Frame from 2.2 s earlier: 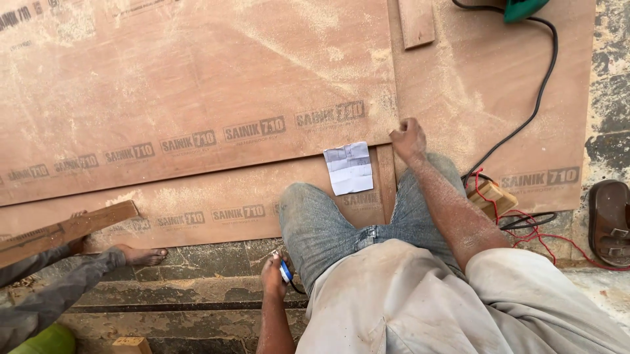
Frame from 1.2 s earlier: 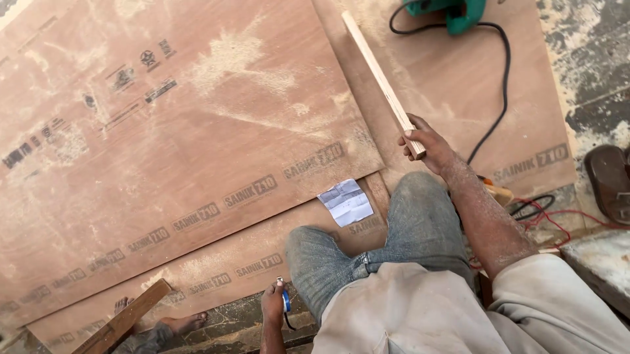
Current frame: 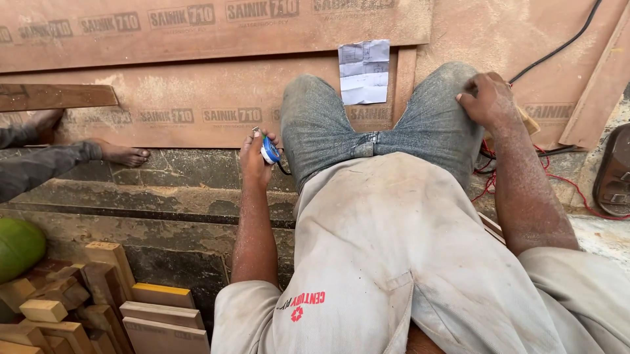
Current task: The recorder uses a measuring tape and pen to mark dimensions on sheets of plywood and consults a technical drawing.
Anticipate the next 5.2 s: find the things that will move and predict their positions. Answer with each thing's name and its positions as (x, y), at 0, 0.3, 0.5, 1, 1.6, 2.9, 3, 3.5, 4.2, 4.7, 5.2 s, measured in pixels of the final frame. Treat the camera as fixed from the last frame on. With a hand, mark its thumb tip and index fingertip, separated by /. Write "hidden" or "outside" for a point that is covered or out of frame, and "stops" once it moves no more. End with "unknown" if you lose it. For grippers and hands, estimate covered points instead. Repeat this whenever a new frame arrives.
white paper with technical drawing: (364, 72) (364, 72) (374, 76) (382, 45) (390, 90) (384, 99) (384, 98) (386, 101) (398, 108) (434, 115) (454, 152)
blue tape measure with green blade: (269, 150) (273, 184) (274, 206) (278, 156) hidden hidden hidden hidden hidden hidden (390, 120)
left hand: (258, 132)/(264, 133) (259, 166)/(269, 168) (265, 187)/(272, 189) (274, 136)/(279, 129) (370, 94)/(376, 92) (361, 91)/(363, 87) (361, 92)/(363, 89) (361, 93)/(363, 94) (370, 97)/(370, 97) (395, 91)/(393, 93) (404, 87)/(413, 102)
right hand: (459, 97)/(471, 97) (402, 71)/(408, 65) (388, 77)/(402, 71) (400, 59)/(401, 49) (438, 77)/(440, 64) (417, 95)/(418, 81) (418, 93)/(420, 81) (421, 95)/(421, 80) (420, 92)/(420, 78) (448, 123)/(452, 107) (473, 131)/(474, 124)

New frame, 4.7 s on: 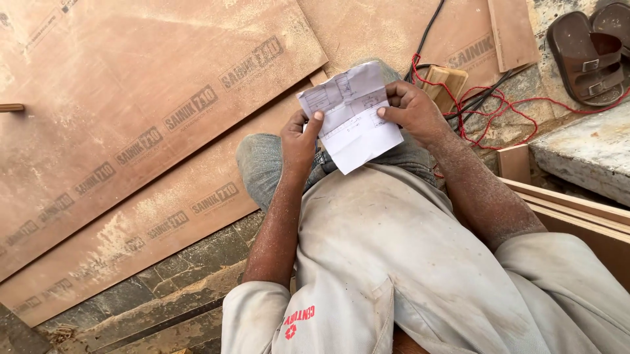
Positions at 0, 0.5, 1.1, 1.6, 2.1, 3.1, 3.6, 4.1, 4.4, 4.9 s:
white paper with technical drawing: (350, 116) (383, 135) (393, 152) (408, 145) (456, 160) (483, 150) (483, 150) (483, 150) hidden hidden
blue tape measure with green blade: hidden (328, 136) (346, 136) (362, 141) (316, 136) (233, 150) (248, 121) (251, 121) (245, 125) (235, 136)
black pen with blue end: hidden hidden hidden hidden hidden hidden hidden hidden (365, 47) (328, 91)
left hand: (318, 113)/(322, 114) (319, 107)/(341, 112) (364, 144)/(362, 138) (383, 144)/(375, 139) (333, 126)/(331, 124) (248, 142)/(249, 143) (258, 115)/(257, 117) (259, 116)/(256, 118) (253, 120)/(250, 122) (242, 130)/(238, 133)
right hand: (378, 113)/(376, 98) (402, 108)/(398, 103) (395, 130)/(385, 126) (402, 153)/(405, 147) (465, 158)/(481, 152) (396, 48)/(399, 34) unknown

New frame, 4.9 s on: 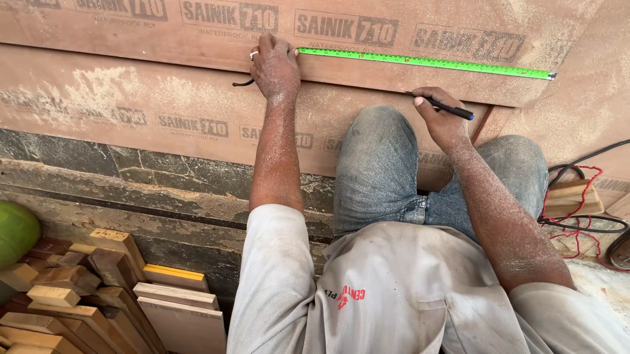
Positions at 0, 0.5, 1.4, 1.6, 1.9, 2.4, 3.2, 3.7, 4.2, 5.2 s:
blue tape measure with green blade: (281, 54) (291, 84) (401, 150) (417, 159) (406, 176) (358, 222) (342, 146) (347, 115) (339, 105) (334, 109)
black pen with blue end: (441, 105) (489, 148) (466, 183) (465, 189) (449, 192) (472, 180) (529, 144) (542, 151) (564, 149) (365, 39)
left hand: (295, 53)/(287, 52) (301, 86)/(300, 87) (386, 136)/(385, 131) (403, 144)/(404, 138) (395, 162)/(398, 155) (369, 206)/(368, 204) (346, 130)/(346, 135) (349, 99)/(347, 98) (343, 94)/(340, 93) (337, 99)/(337, 100)
right hand: (418, 99)/(417, 95) (474, 137)/(470, 127) (437, 183)/(439, 166) (439, 188)/(444, 166) (420, 198)/(427, 171) (441, 170)/(443, 163) (510, 141)/(522, 134) (522, 152)/(541, 142) (544, 141)/(543, 133) (356, 41)/(358, 30)

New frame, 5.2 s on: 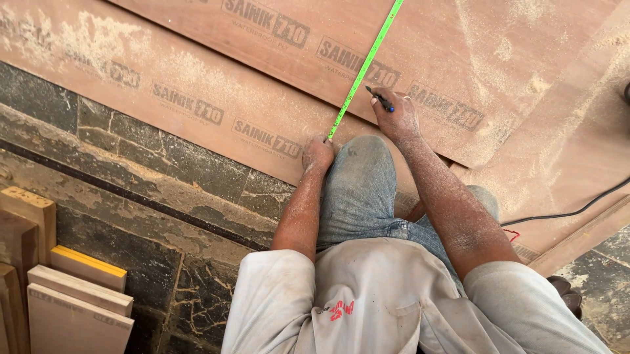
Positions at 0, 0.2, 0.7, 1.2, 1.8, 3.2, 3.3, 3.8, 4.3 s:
blue tape measure with green blade: (324, 148) (324, 149) (328, 143) (315, 155) (323, 158) (394, 191) (395, 192) (395, 193) (395, 198)
black pen with blue end: (380, 99) (416, 80) (483, 176) (511, 222) (493, 214) (488, 206) (488, 206) (495, 210) (595, 261)
left hand: (331, 140)/(328, 141) (331, 139)/(327, 139) (333, 126)/(329, 123) (323, 142)/(318, 137) (323, 142)/(324, 140) (392, 175)/(389, 175) (392, 175)/(389, 175) (393, 177)/(391, 177) (393, 182)/(392, 182)
right hand: (374, 98)/(376, 91) (409, 78)/(407, 72) (477, 180)/(478, 156) (506, 219)/(503, 204) (483, 213)/(476, 198) (468, 211)/(476, 193) (468, 211)/(475, 193) (473, 215)/(482, 197) (568, 247)/(587, 244)

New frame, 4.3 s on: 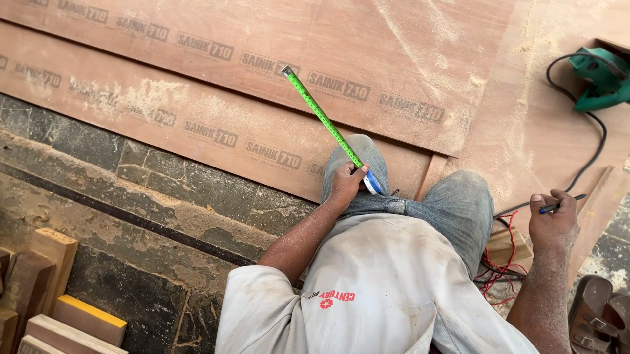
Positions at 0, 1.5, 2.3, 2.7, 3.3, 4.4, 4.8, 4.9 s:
blue tape measure with green blade: (372, 183) (413, 178) (509, 219) (509, 224) (552, 238) (460, 134) (461, 150) (466, 150)
black pen with blue end: (561, 204) (437, 158) (529, 206) (527, 216) (583, 221) (461, 125) (454, 137) (462, 140)
left hand: (366, 166)/(368, 170) (409, 169)/(415, 168) (221, 104)/(228, 104) (289, 111)/(293, 112) (238, 85)/(237, 82) (338, 169)/(338, 169) (322, 163)/(325, 170) (303, 143)/(313, 152)
right hand: (531, 196)/(549, 193) (441, 158)/(421, 156) (509, 211)/(513, 213) (506, 219)/(515, 219) (550, 218)/(558, 215) (456, 136)/(456, 133) (444, 148)/(448, 150) (453, 148)/(456, 151)

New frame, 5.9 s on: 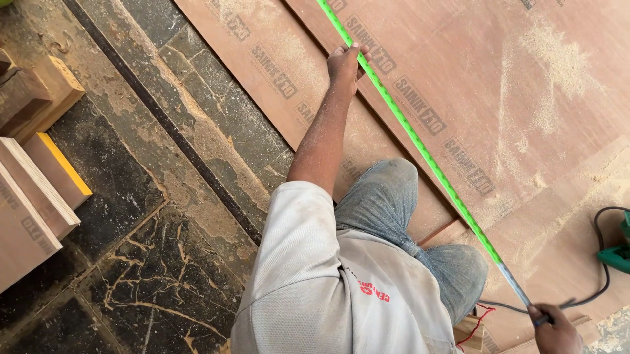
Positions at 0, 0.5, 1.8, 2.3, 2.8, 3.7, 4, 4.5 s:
blue tape measure with green blade: (538, 316) (495, 196) (509, 175) (504, 174) (498, 177) (493, 174) stops
black pen with blue end: (554, 312) (510, 187) (523, 167) (518, 167) (511, 170) (505, 168) stops
left hand: (356, 46)/(360, 47) (378, 99)/(376, 97) (381, 122)/(377, 122) (384, 119)/(380, 118) (409, 120)/(407, 98) (394, 122)/(404, 99) (393, 125)/(403, 100) (391, 128)/(401, 103)
right hand: (530, 307)/(535, 310) (487, 189)/(491, 192) (500, 170)/(505, 173) (497, 168)/(502, 173) (492, 171)/(496, 175) (488, 171)/(490, 174) (486, 167)/(489, 171) (487, 166)/(488, 170)

